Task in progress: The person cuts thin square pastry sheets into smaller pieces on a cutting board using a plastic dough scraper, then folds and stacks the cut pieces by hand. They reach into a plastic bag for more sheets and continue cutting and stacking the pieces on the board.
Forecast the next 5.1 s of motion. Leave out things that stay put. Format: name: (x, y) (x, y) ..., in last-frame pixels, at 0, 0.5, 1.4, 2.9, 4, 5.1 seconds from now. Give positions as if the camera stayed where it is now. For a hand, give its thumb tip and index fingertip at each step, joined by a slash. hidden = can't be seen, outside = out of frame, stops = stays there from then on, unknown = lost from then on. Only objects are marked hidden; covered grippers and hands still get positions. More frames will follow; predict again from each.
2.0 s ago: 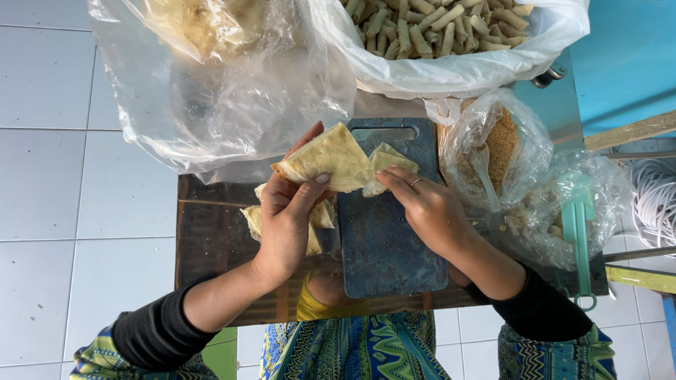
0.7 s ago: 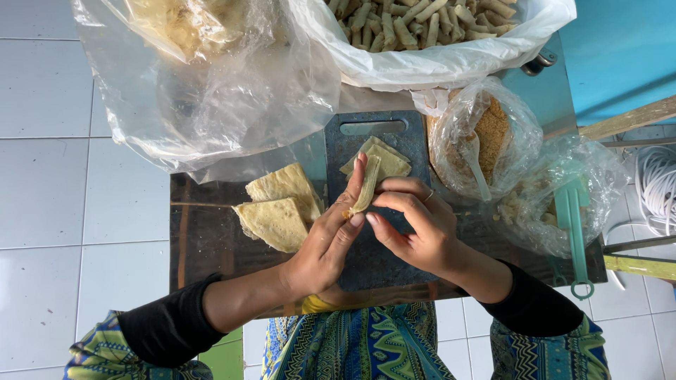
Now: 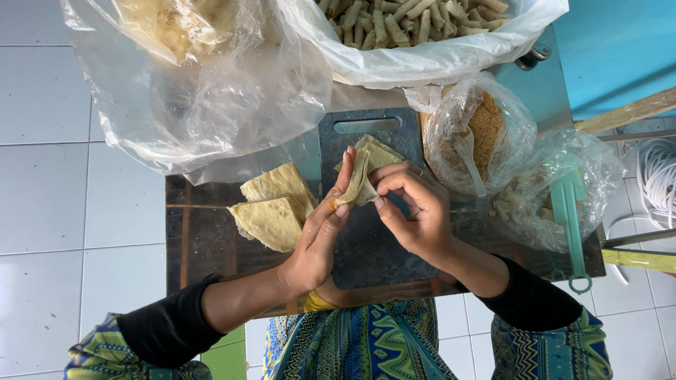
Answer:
stack of pastry sheets: (355, 179) (345, 183) (313, 165) (320, 168) (315, 162) (340, 171)
thin pastry sheet: (367, 192) (370, 185) (370, 166) (372, 173) (363, 205) (376, 173)
left hand: (344, 206)/(350, 157) (324, 186)/(345, 152) (275, 171)/(302, 133) (285, 169)/(314, 137) (275, 164)/(304, 132) (305, 171)/(324, 136)
right hand: (376, 199)/(379, 195) (382, 183)/(387, 179) (377, 157)/(382, 138) (382, 166)/(391, 155) (379, 184)/(385, 170) (379, 170)/(384, 165)

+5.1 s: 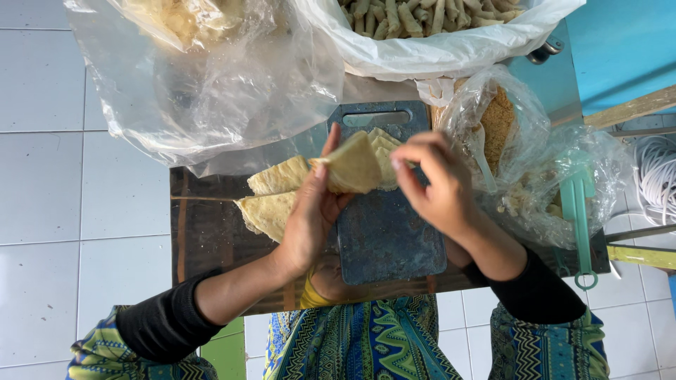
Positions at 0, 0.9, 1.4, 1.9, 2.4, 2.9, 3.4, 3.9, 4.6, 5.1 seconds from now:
stack of pastry sheets: (351, 165) (362, 178) (360, 175) (330, 161) (333, 159) (367, 182) (371, 180) stops
thin pastry sheet: hidden (365, 180) (420, 146) (387, 169) (377, 185) hidden hidden hidden hidden hidden
left hand: (316, 164)/(334, 128) (362, 198)/(342, 144) (341, 189)/(352, 158) (310, 177)/(321, 147) (314, 178)/(322, 137) (346, 190)/(359, 155) (351, 193)/(368, 160) (347, 190)/(351, 152) (353, 201)/(344, 158) (361, 202)/(344, 145)
right hand: (389, 164)/(395, 158) (376, 189)/(378, 180) (451, 127)/(430, 122) (392, 185)/(377, 174) (389, 205)/(378, 186) (369, 213)/(381, 194) (376, 205)/(380, 194) (372, 203)/(378, 189) (372, 203)/(375, 190) (377, 197)/(377, 186)

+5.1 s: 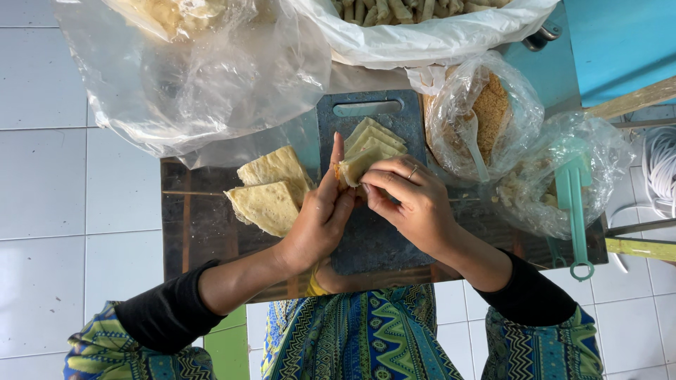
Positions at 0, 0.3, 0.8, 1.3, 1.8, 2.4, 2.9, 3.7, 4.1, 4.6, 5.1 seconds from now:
stack of pastry sheets: (361, 167) (357, 180) (352, 180) (331, 161) (333, 157) (324, 149) (325, 151) (360, 179) (366, 183) stops
thin pastry sheet: hidden (375, 171) (372, 186) (410, 137) (383, 176) (378, 180) (378, 180) hidden hidden hidden hidden
torn pastry sheet: hidden hidden hidden hidden hidden hidden hidden hidden (417, 166) (508, 192) (466, 236)
left hand: (352, 193)/(335, 136) (350, 191)/(332, 136) (359, 191)/(338, 132) (335, 172)/(325, 130) (331, 168)/(310, 115) (322, 159)/(295, 103) (323, 159)/(296, 102) (362, 193)/(342, 129) (354, 184)/(346, 134) (352, 185)/(355, 140) (337, 170)/(366, 152)
right hand: (367, 187)/(366, 175) (389, 169)/(384, 163) (387, 181)/(381, 177) (443, 134)/(423, 124) (420, 139)/(419, 126) (391, 205)/(366, 186) (383, 203)/(362, 185) (375, 189)/(382, 182) (449, 159)/(446, 149) (504, 210)/(507, 206) (463, 214)/(475, 206)

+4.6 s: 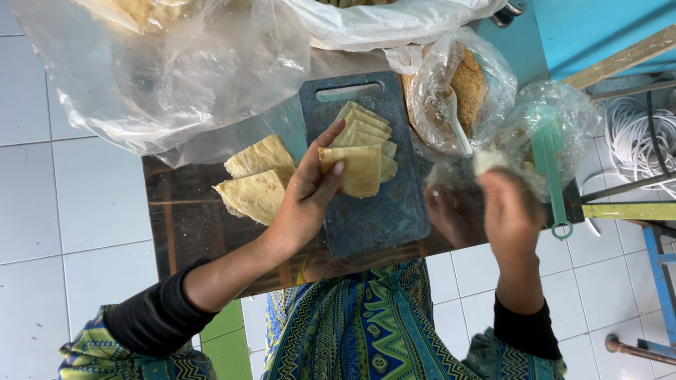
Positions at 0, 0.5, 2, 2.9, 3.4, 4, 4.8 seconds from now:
stack of pastry sheets: (354, 169) (356, 167) (316, 140) (348, 164) (351, 164) (347, 161) (317, 138)
torn pastry sheet: (489, 163) (455, 205) stops
thin pastry sheet: hidden hidden hidden hidden (364, 172) (409, 154) (368, 181)
left hand: (342, 167)/(340, 124) (325, 154)/(352, 136) (273, 136)/(309, 111) (309, 171)/(344, 138) (342, 185)/(360, 152) (319, 162)/(336, 161) (292, 149)/(307, 146)
right hand: (486, 181)/(489, 176) (449, 187)/(460, 177) (373, 194)/(355, 169) (344, 186)/(352, 174) (366, 183)/(371, 174) (442, 155)/(429, 147) (371, 209)/(359, 195)

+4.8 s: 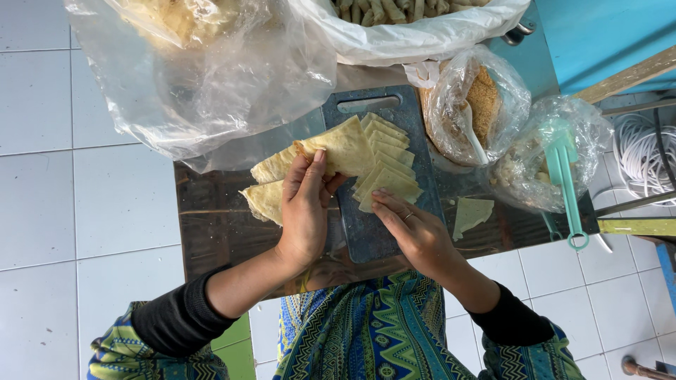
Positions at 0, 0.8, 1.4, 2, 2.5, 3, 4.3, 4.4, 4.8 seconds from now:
stack of pastry sheets: (340, 148) (377, 180) (380, 196) (365, 187) (372, 193) (381, 189) (370, 196) (371, 197) (366, 182)
thin pastry sheet: hidden hidden (399, 198) (415, 187) (454, 203) (470, 216) (480, 211) stops
thin pastry sheet: hidden hidden hidden hidden hidden hidden (416, 198) (415, 199) (436, 184)
left hand: (316, 158)/(330, 155) (352, 182)/(376, 160) (365, 197)/(392, 173) (350, 185)/(367, 183) (348, 184)/(363, 185) (350, 183)/(378, 183) (357, 194)/(376, 183) (354, 192)/(371, 184) (338, 180)/(352, 177)
right hand: (389, 218)/(378, 204) (396, 203)/(406, 197) (405, 202)/(408, 197) (449, 185)/(430, 176) (489, 197)/(475, 184) (457, 228)/(475, 209) (443, 196)/(435, 187) (444, 192)/(433, 184) (465, 181)/(453, 171)

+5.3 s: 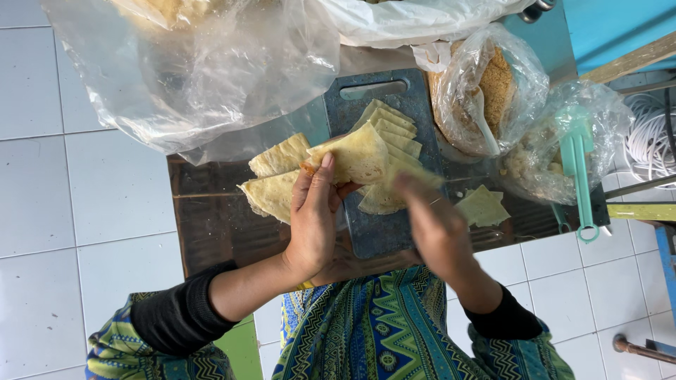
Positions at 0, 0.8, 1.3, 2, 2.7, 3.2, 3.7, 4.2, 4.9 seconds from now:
stack of pastry sheets: (354, 155) (376, 170) (381, 179) (356, 160) (362, 161) (396, 180) (465, 203) (480, 202) (480, 202)
thin pastry sheet: (407, 179) (390, 206) hidden hidden hidden hidden hidden hidden hidden
thin pastry sheet: hidden hidden (396, 186) (388, 210) (389, 209) (407, 211) stops
left hand: (323, 164)/(340, 152) (340, 167)/(366, 144) (348, 163)/(382, 149) (338, 154)/(355, 135) (339, 155)/(360, 135) (365, 189)/(395, 160) (406, 223)/(418, 198) outside outside
right hand: (414, 198)/(405, 178) (416, 194)/(420, 171) (413, 192)/(425, 186) (409, 206)/(409, 198) (408, 201)/(411, 189) (390, 199)/(406, 187) (480, 200)/(481, 188) (568, 188)/(572, 183) (572, 186)/(589, 188)

